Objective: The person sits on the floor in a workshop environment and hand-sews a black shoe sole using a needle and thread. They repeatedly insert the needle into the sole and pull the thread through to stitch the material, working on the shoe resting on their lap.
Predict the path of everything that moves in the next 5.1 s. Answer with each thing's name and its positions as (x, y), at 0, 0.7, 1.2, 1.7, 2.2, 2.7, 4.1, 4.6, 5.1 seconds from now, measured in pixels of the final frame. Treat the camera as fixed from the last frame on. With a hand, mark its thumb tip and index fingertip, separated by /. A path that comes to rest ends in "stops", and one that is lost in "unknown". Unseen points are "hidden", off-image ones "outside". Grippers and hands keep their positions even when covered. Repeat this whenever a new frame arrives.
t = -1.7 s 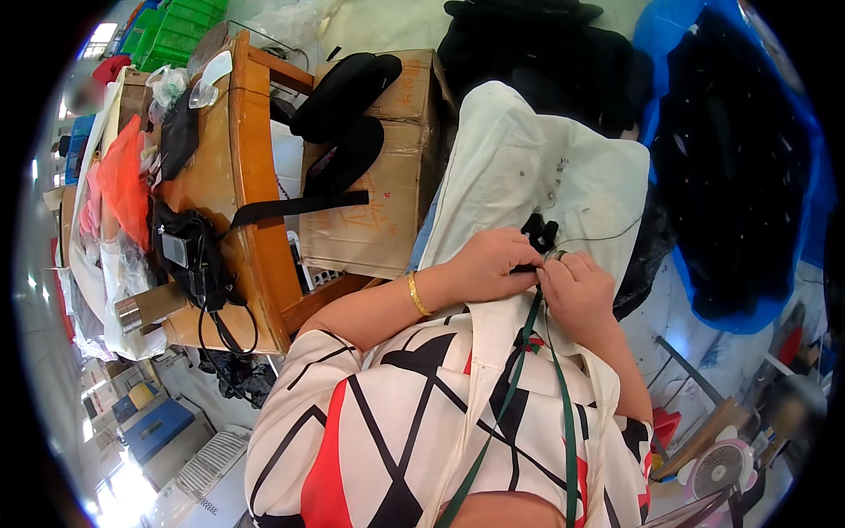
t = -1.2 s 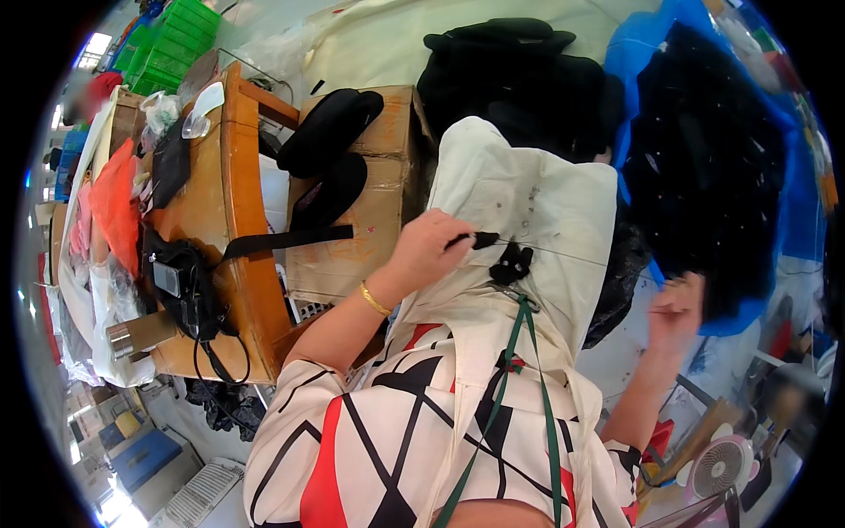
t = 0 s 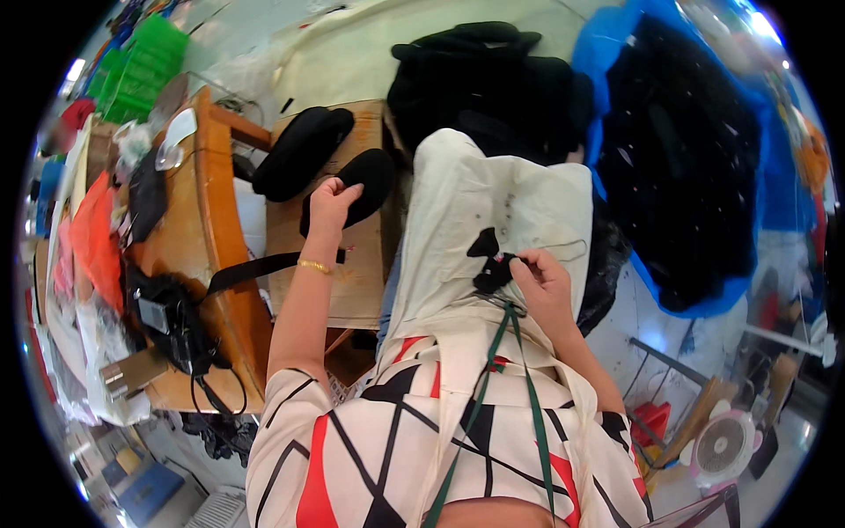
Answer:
black cloth shoe: (351, 190) (451, 255) (453, 257) (453, 258) (454, 258) (446, 260) (500, 240) stops
sewing needle with black thread: (516, 259) (470, 268) (474, 257) (475, 259) (477, 267) (475, 254) (695, 313) (562, 276) (496, 275)
small black fabric bow: (483, 243) hidden hidden hidden hidden hidden hidden (485, 273) (485, 277)
left hand: (361, 185)/(351, 193) (457, 252)/(456, 254) (467, 249)/(465, 239) (468, 253)/(461, 247) (467, 251)/(465, 250) (466, 261)/(471, 258) (501, 278)/(487, 263) (487, 265)/(491, 270) (485, 264)/(492, 269)
right hand: (514, 267)/(515, 262) (472, 287)/(470, 278) (485, 272)/(480, 270) (485, 271)/(478, 271) (483, 273)/(481, 268) (481, 252)/(484, 250) (707, 315)/(705, 315) (566, 282)/(562, 275) (508, 289)/(502, 281)

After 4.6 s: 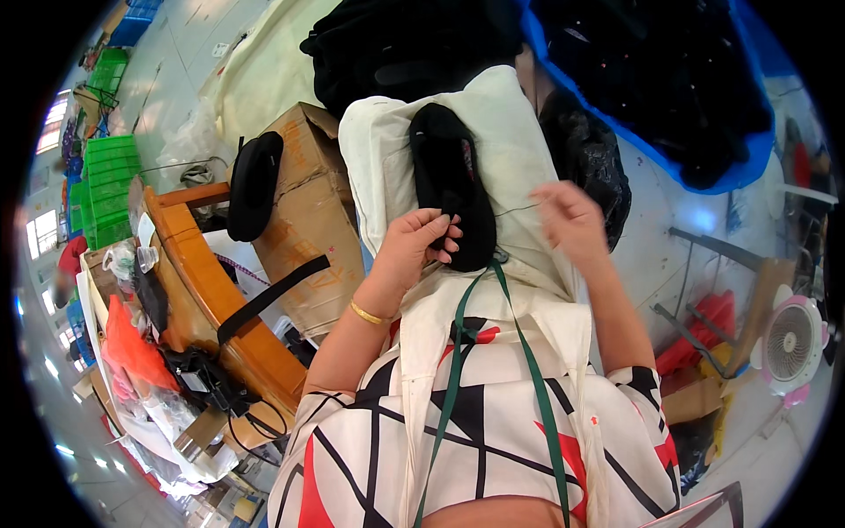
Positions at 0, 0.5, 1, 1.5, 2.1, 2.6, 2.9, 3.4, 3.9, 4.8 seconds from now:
sewing needle with black thread: (533, 197) (457, 225) (455, 223) (476, 234) (480, 233) (481, 234) (481, 231) (488, 239) (487, 237) (458, 224)
small black fabric bow: (445, 227) (446, 231) (446, 232) (475, 229) (479, 222) (482, 222) (484, 224) (485, 228) (484, 227) (465, 232)
left hand: (445, 217)/(455, 219) (443, 217)/(455, 218) (445, 217)/(456, 217) (463, 232)/(462, 225) (467, 233)/(462, 226) (472, 238)/(469, 228) (473, 238)/(470, 229) (471, 239)/(469, 230) (469, 238)/(467, 230) (451, 238)/(449, 231)
right hand: (540, 203)/(533, 196) (475, 234)/(468, 228) (476, 234)/(469, 228) (480, 241)/(480, 243) (487, 240)/(479, 236) (483, 239)/(479, 219) (485, 242)/(479, 223) (495, 249)/(478, 235) (490, 245)/(479, 237) (457, 232)/(458, 223)

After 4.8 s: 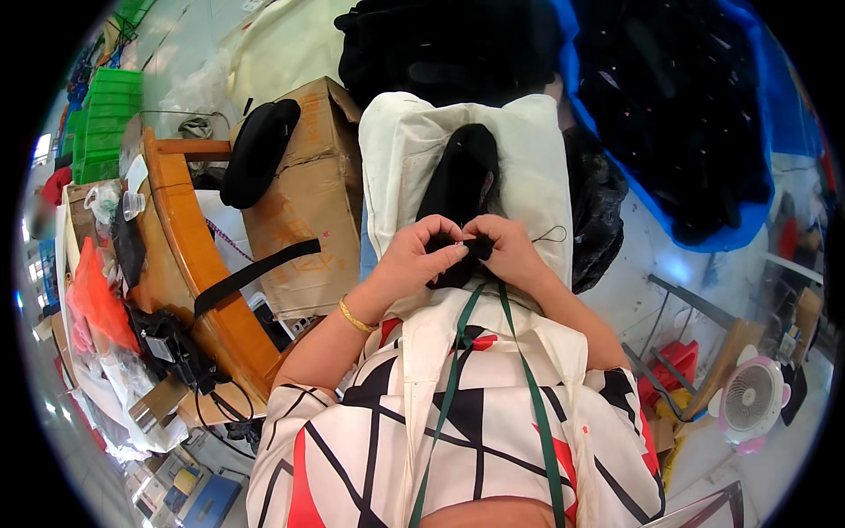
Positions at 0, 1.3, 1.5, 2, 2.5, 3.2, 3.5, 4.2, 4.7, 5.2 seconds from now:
sewing needle with black thread: (469, 238) (724, 274) (686, 240) (461, 252) (463, 251) (439, 246) (442, 246) (695, 180) (460, 260) (458, 259)
small black fabric bow: (475, 247) (445, 266) (443, 266) (459, 265) (460, 264) (456, 268) (458, 268) (446, 263) stops
left hand: (462, 251)/(460, 243) (447, 266)/(453, 254) (444, 265)/(452, 253) (431, 274)/(451, 263) (440, 270)/(452, 261) (441, 273)/(451, 264) (443, 274)/(451, 264) (443, 266)/(450, 258) (446, 260)/(442, 252) (443, 260)/(441, 254)
right hand: (466, 246)/(469, 237) (743, 277)/(738, 290) (711, 236)/(710, 231) (479, 258)/(472, 250) (480, 260)/(473, 251) (456, 242)/(459, 238) (446, 244)/(452, 240) (725, 167)/(725, 161) (476, 267)/(471, 260) (473, 266)/(471, 262)

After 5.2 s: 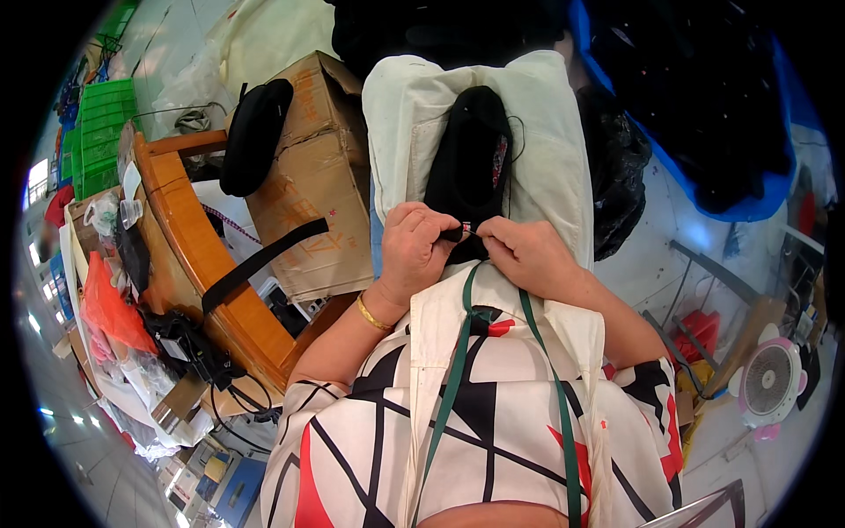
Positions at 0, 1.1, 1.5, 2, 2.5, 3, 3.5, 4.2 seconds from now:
black cloth shoe: (469, 172) (469, 172) (469, 172) (469, 172) (469, 172) (469, 172) (465, 173) (434, 179)
sewing needle with black thread: (473, 232) (463, 209) (453, 184) (757, 171) (476, 194) (482, 158) (485, 168) (569, 157)
small black fabric bow: (458, 234) (466, 235) (467, 235) (467, 233) (462, 231) (462, 226) (476, 218) (400, 152)
left hand: (457, 234)/(453, 227) (448, 243)/(459, 226) (454, 242)/(463, 228) (456, 237)/(466, 229) (455, 231)/(462, 222) (454, 230)/(458, 222) (441, 241)/(418, 231) (372, 114)/(359, 116)
right hand: (489, 239)/(486, 235) (477, 214)/(479, 212) (464, 165)/(467, 177) (788, 158)/(783, 169) (491, 219)/(495, 217) (482, 159)/(497, 173) (486, 170)/(500, 181) (573, 161)/(578, 154)

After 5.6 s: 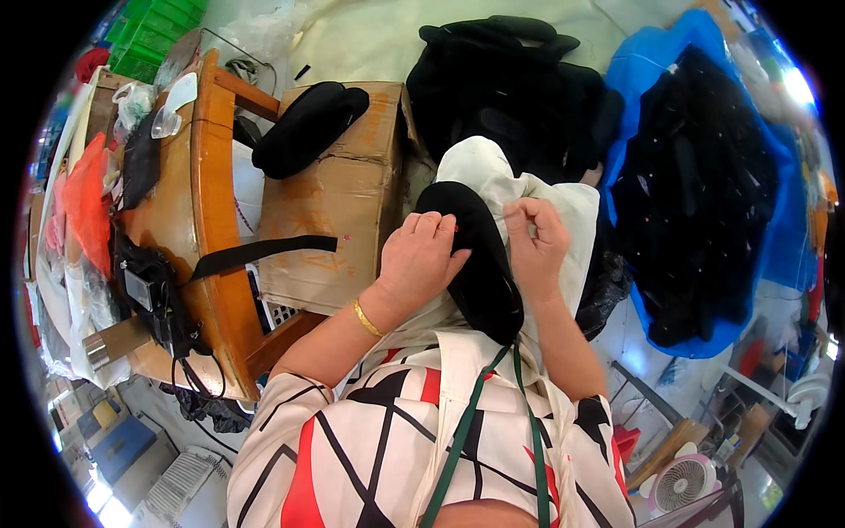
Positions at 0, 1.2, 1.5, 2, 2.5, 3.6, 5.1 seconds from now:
sewing needle with black thread: (508, 211) (569, 272) (469, 229) (453, 237) (448, 235) (448, 234) (623, 223)
left hand: (461, 250)/(453, 220) (472, 222)/(442, 220) (443, 220)/(429, 220) (440, 223)/(428, 232) (439, 220)/(429, 230) (442, 219)/(435, 227) (449, 222)/(440, 227)
right hand: (511, 207)/(512, 218) (571, 275)/(573, 260) (477, 242)/(474, 243) (466, 249)/(463, 246) (459, 257)/(463, 252) (459, 251)/(463, 249) (639, 229)/(644, 220)

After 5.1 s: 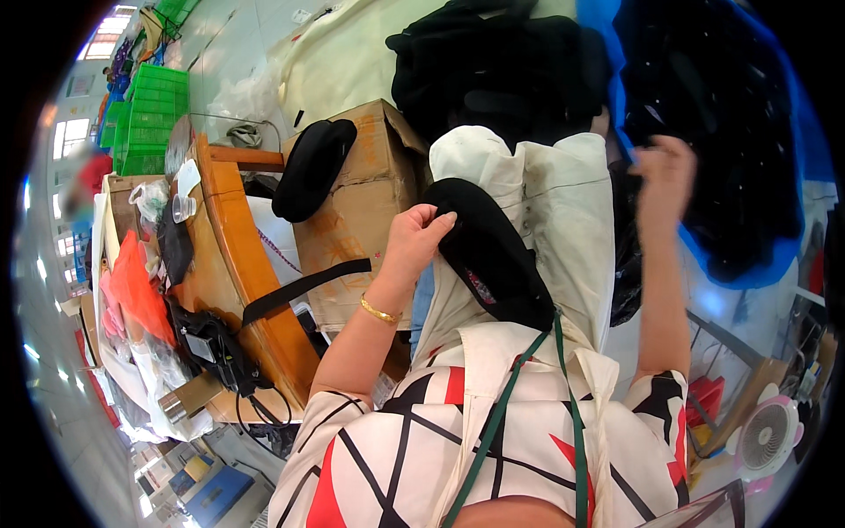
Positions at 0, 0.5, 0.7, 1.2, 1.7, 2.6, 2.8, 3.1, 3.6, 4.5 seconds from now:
black cloth shoe: (488, 253) (487, 253) (489, 256) (510, 233) (496, 287) (498, 299) stops
sewing needle with black thread: (634, 161) (499, 167) (482, 173) (514, 174) (561, 260) (585, 298) (655, 295) (543, 267) (522, 260) (692, 271)
left hand: (455, 214)/(448, 222) (457, 238)/(452, 215) (460, 237)/(451, 213) (499, 194)/(504, 164) (516, 251)/(533, 234) (535, 275)/(519, 277) (525, 267)/(516, 270) (522, 263)/(515, 269) (514, 255)/(511, 261) (517, 264)/(515, 256)
right hand: (652, 162)/(655, 151) (498, 173)/(500, 174) (484, 161)/(471, 177) (544, 168)/(527, 192) (580, 262)/(569, 281) (596, 305)/(603, 300) (650, 304)/(650, 300) (558, 275)/(559, 272) (531, 265)/(534, 264) (714, 272)/(709, 277)

